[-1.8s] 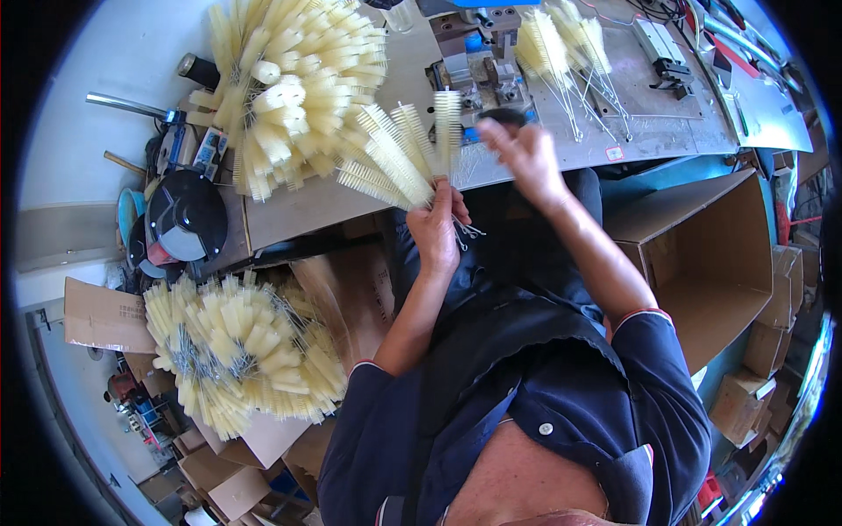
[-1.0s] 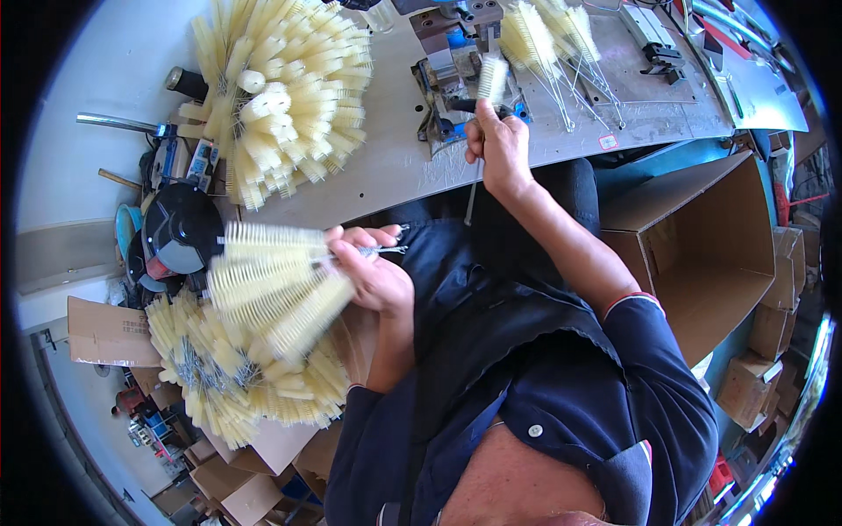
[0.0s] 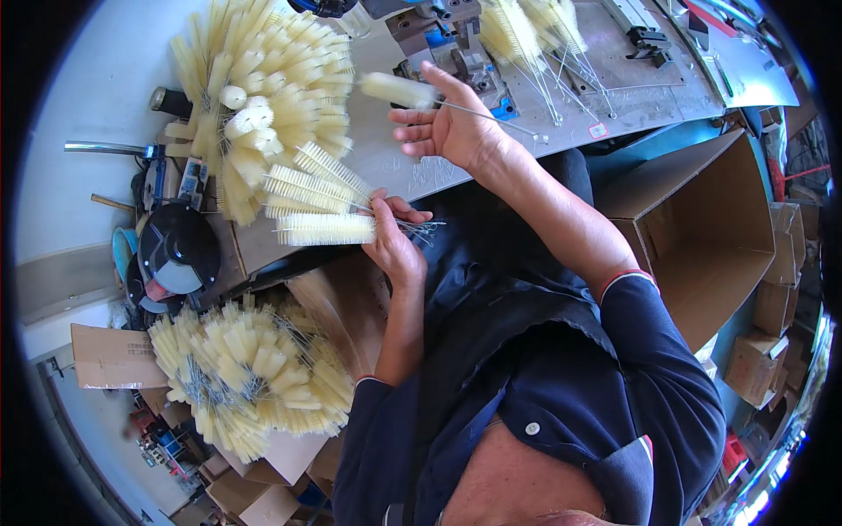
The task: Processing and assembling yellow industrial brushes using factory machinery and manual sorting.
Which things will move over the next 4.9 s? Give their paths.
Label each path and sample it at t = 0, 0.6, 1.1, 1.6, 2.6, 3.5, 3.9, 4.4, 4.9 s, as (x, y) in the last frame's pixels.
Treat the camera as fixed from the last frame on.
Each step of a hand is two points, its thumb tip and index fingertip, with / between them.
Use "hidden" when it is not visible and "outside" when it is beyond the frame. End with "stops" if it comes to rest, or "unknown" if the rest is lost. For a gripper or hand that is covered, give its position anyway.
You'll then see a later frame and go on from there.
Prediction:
bunch of yellow wire-handled brushes: (329, 204) (328, 159) (377, 127) (366, 147) (363, 151) (357, 156) (363, 158) (376, 162) (324, 215)
black-handled hand tool: hidden (464, 173) (467, 166) (502, 97) (498, 84) (498, 74) (522, 70) (474, 101) (459, 99)
yellow wire-handled brush: (424, 97) (425, 155) (448, 173) (492, 101) (493, 90) (494, 95) (512, 75) hidden hidden
yellow wire-handled brush: hidden hidden hidden hidden hidden hidden hidden (423, 142) (445, 119)
left hand: (376, 200)/(385, 190) (382, 162)/(385, 155) (424, 146)/(424, 138) (408, 159)/(416, 154) (403, 162)/(416, 159) (391, 172)/(406, 164) (399, 175)/(416, 180) (434, 173)/(437, 176) (380, 208)/(402, 209)
right hand: (429, 69)/(401, 97) (450, 183)/(462, 206) (447, 177)/(473, 209) (489, 97)/(502, 130) (480, 85)/(503, 103) (487, 91)/(495, 99) (504, 72)/(520, 89) (453, 114)/(478, 135) (435, 98)/(442, 125)

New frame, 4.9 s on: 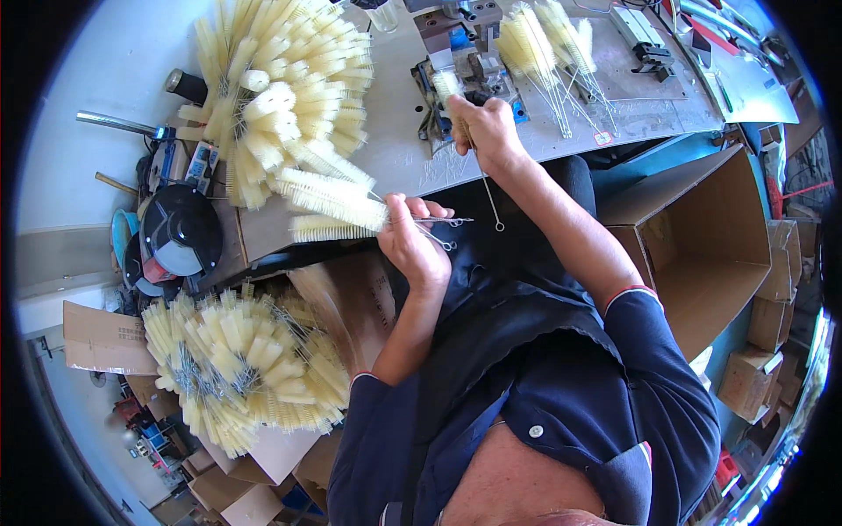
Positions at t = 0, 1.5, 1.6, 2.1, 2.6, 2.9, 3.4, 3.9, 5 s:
bunch of yellow wire-handled brushes: (337, 200) (359, 175) (359, 176) (357, 171) (371, 161) (380, 167) (359, 205) (354, 192) (353, 176)
black-handled hand tool: (474, 100) (493, 102) (507, 97) (500, 97) (572, 46) (542, 67) (462, 118) hidden (455, 122)
yellow wire-handled brush: (459, 118) (498, 105) (498, 103) (504, 105) (573, 54) hidden hidden hidden hidden
yellow wire-handled brush: hidden hidden hidden hidden (405, 135) (417, 140) (457, 118) stops
left hand: (393, 197)/(414, 200) (401, 183)/(418, 182) (400, 183)/(416, 182) (401, 180)/(416, 172) (420, 177)/(415, 163) (427, 179)/(430, 170) (405, 196)/(416, 186) (400, 190)/(408, 183) (392, 177)/(406, 171)
right hand: (451, 97)/(455, 124) (495, 90)/(499, 116) (493, 88)/(499, 113) (497, 85)/(505, 107) (551, 40)/(567, 69) (515, 73)/(531, 91) (446, 111)/(463, 147) (453, 92)/(461, 123) (455, 103)/(458, 137)

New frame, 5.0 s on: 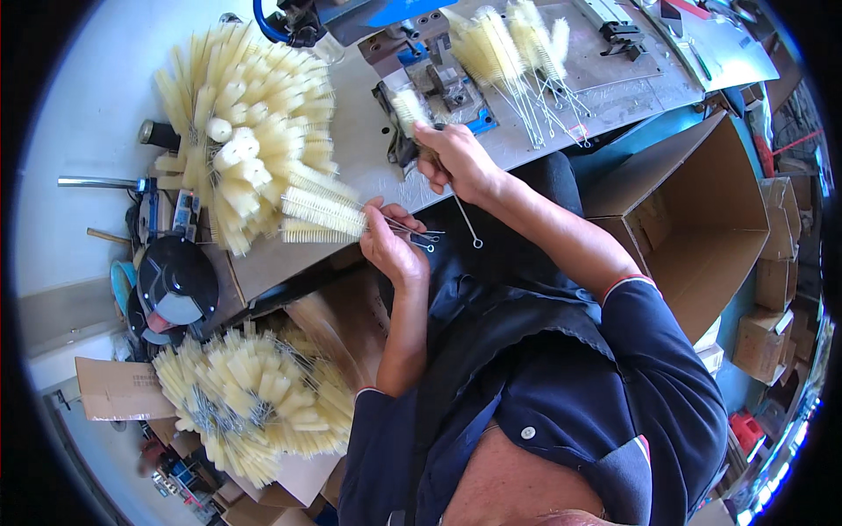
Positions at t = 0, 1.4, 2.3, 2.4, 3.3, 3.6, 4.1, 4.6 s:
bunch of yellow wire-handled brushes: (329, 210) (344, 196) (380, 196) (363, 209) (335, 204) (336, 201) (342, 197) (343, 195)
black-handled hand tool: (421, 142) (510, 65) (413, 139) (410, 138) (375, 148) (437, 132) (447, 119) (465, 109)
yellow wire-handled brush: (424, 135) (516, 57) hidden hidden hidden hidden hidden hidden
yellow wire-handled brush: hidden hidden (424, 145) (425, 135) (396, 140) (455, 124) (464, 111) (482, 97)
left hand: (366, 207)/(381, 197) (387, 202)/(390, 188) (422, 205)/(436, 196) (409, 210)/(421, 197) (381, 205)/(388, 192) (378, 203)/(385, 192) (385, 201)/(392, 190) (381, 204)/(388, 186)
right hand: (418, 122)/(426, 156) (507, 49)/(516, 85) (411, 132)/(421, 158) (412, 120)/(420, 141) (386, 123)/(397, 145) (453, 106)/(455, 136) (458, 94)/(465, 117) (476, 79)/(487, 110)

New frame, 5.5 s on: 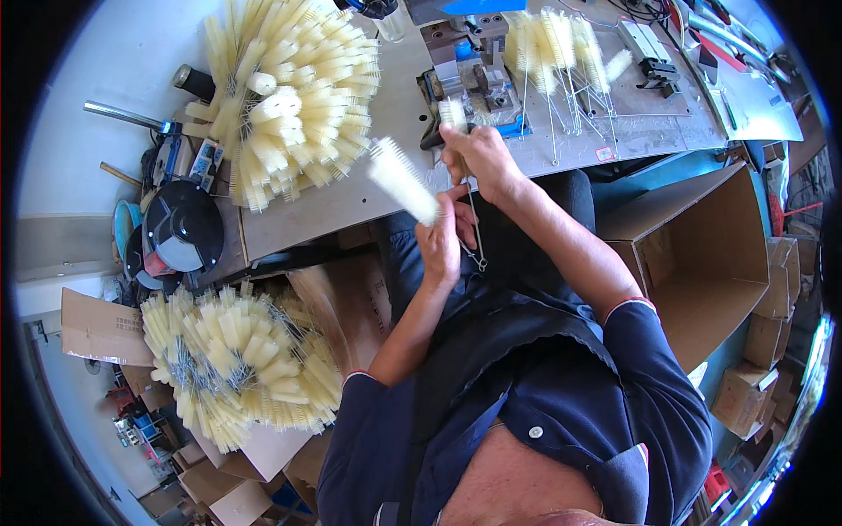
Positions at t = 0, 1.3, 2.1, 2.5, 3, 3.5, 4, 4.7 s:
bunch of yellow wire-handled brushes: (408, 187) (357, 192) (363, 188) (363, 187) (362, 190) (364, 188) (383, 177) (382, 176)
black-handled hand tool: (437, 138) (415, 149) (485, 117) (508, 111) (495, 109) (487, 117) (540, 104) (597, 30)
yellow wire-handled brush: (459, 145) (437, 133) (498, 117) (497, 116) (504, 114) (499, 114) (555, 105) hidden
left hand: (440, 195)/(465, 191) (393, 190)/(419, 183) (400, 187)/(424, 182) (402, 185)/(424, 179) (401, 188)/(426, 182) (404, 187)/(428, 182) (413, 186)/(433, 179) (418, 184)/(435, 176)
right hand: (443, 127)/(447, 159) (432, 122)/(427, 149) (503, 93)/(494, 115) (498, 99)/(492, 117) (505, 99)/(504, 115) (502, 103)/(499, 119) (560, 90)/(552, 112) (570, 27)/(582, 38)

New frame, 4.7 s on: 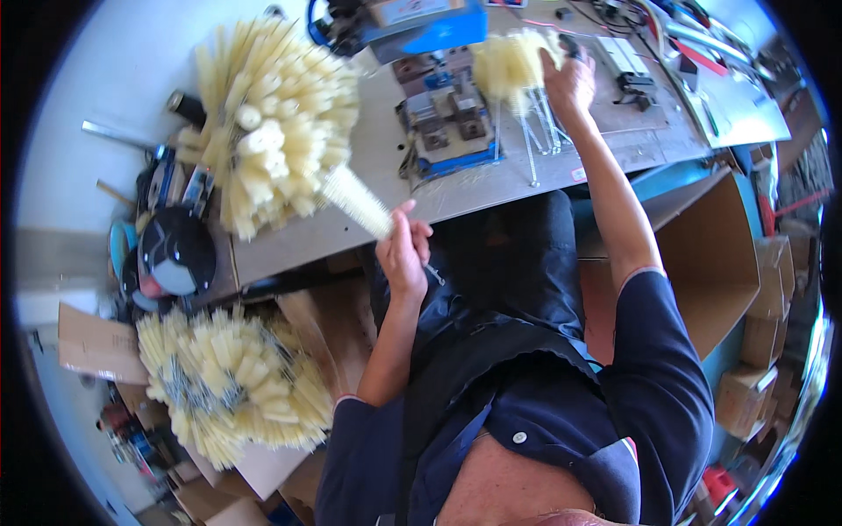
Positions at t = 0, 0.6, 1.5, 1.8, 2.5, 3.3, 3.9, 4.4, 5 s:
black-handled hand tool: (571, 49) (417, 169) (406, 126) (383, 127) (462, 134) (462, 143) (464, 141) (572, 56) (414, 169)
yellow wire-handled brush: hidden (434, 158) (393, 104) (402, 133) (473, 138) (476, 143) (479, 140) hidden hidden
yellow wire-handled brush: hidden (397, 212) (354, 230) (349, 230) (357, 224) (358, 224) (359, 226) (379, 215) (435, 166)
left hand: (396, 213)/(412, 204) (421, 218)/(451, 213) (381, 217)/(408, 213) (376, 218)/(403, 211) (385, 214)/(410, 209) (385, 214)/(412, 210) (385, 216)/(412, 212) (407, 214)/(431, 213) (440, 215)/(463, 220)
right hand: (543, 48)/(557, 57) (425, 155)/(432, 188) (418, 97)/(391, 121) (396, 120)/(382, 128) (478, 114)/(470, 134) (478, 119)/(475, 141) (480, 118)/(476, 138) (540, 59)/(544, 77) (423, 149)/(430, 183)

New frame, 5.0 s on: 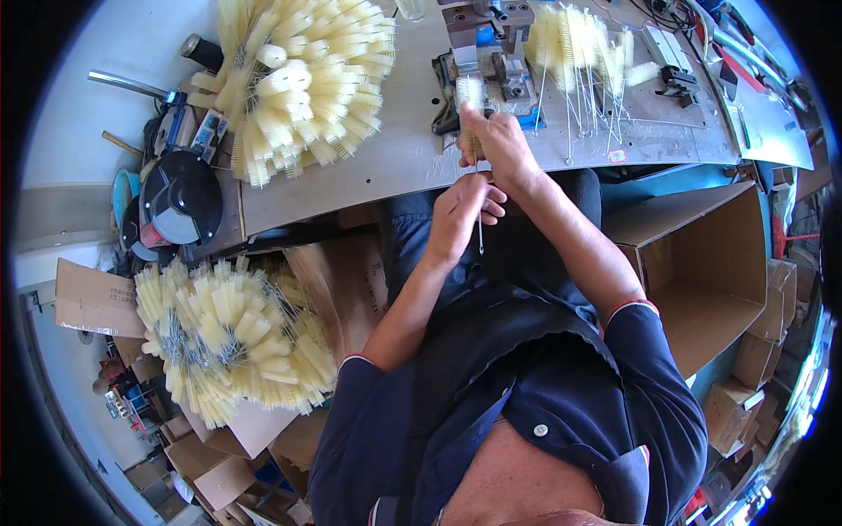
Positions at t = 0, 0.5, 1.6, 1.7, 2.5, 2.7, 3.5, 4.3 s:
black-handled hand tool: (450, 125) (465, 97) (502, 103) (504, 105) (582, 68) (638, 40) (465, 118) (451, 143)
yellow wire-handled brush: (472, 125) (467, 57) (520, 105) (521, 107) hidden hidden hidden hidden
left hand: (473, 176)/(495, 185) (430, 168)/(458, 169) (395, 147)/(403, 145) (394, 147)/(403, 145) (412, 141)/(416, 140) (418, 140)/(420, 138) (418, 166)/(424, 160) (264, 73)/(252, 60)
right hand: (462, 105)/(465, 142) (500, 65)/(464, 88) (519, 89)/(518, 106) (520, 87)/(521, 105) (587, 62)/(588, 82) (612, 36)/(618, 45) (449, 130)/(465, 137) (444, 146)/(450, 147)

